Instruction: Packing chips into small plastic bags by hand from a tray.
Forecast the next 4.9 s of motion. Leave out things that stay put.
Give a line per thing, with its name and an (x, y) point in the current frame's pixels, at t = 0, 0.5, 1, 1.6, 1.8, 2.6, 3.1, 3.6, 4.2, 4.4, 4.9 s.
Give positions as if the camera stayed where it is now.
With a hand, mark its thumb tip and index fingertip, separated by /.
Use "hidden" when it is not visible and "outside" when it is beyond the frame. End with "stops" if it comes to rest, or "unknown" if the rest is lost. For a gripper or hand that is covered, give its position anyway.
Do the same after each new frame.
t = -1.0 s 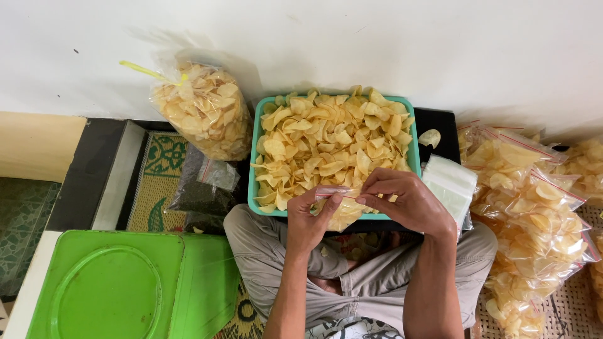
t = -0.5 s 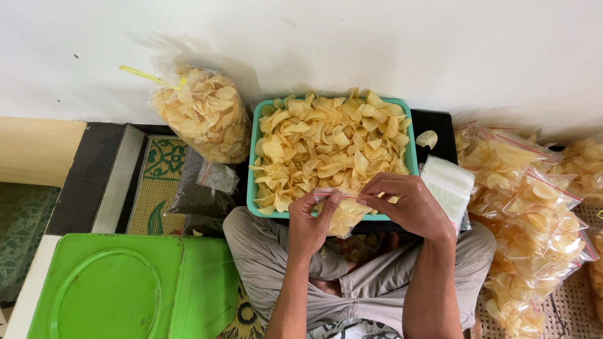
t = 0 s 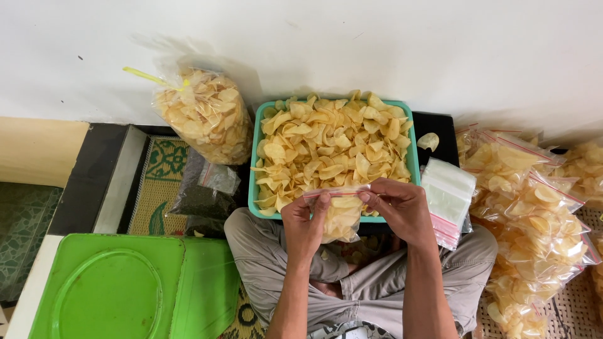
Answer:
small zip bag of chips: (340, 214) (345, 218) (350, 223) (353, 223) (354, 223) (357, 226) (357, 223) (358, 220) (361, 225) stops
left hand: (326, 197)/(333, 195) (324, 196)/(335, 198) (336, 198)/(347, 203) (352, 206)/(355, 204) (352, 207)/(354, 205) (346, 208)/(351, 211) (341, 204)/(349, 213) (346, 207)/(348, 203) (356, 207)/(356, 204) (357, 209)/(358, 205) (361, 208)/(361, 207)
right hand: (363, 196)/(362, 197) (365, 194)/(370, 207) (355, 204)/(355, 202) (358, 207)/(358, 204) (358, 209)/(358, 205) (365, 205)/(367, 209) (361, 204)/(363, 205) (368, 200)/(367, 197) (362, 208)/(365, 205) (365, 208)/(366, 206) (365, 209)/(367, 212)

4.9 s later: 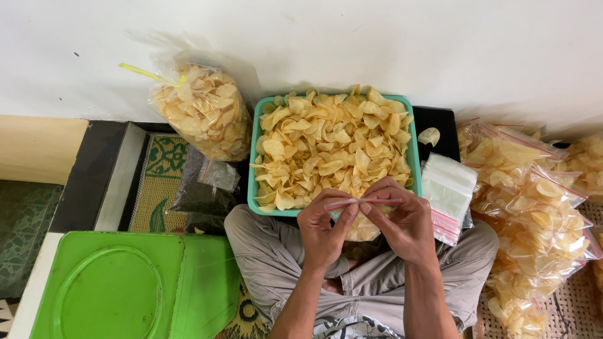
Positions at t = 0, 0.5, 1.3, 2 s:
left hand: (358, 204)/(358, 203) (354, 204)/(355, 201) (344, 203)/(357, 201) (357, 199)/(358, 198)
right hand: (362, 204)/(365, 208) (365, 202)/(366, 206) (374, 201)/(377, 203) (359, 204)/(362, 206)

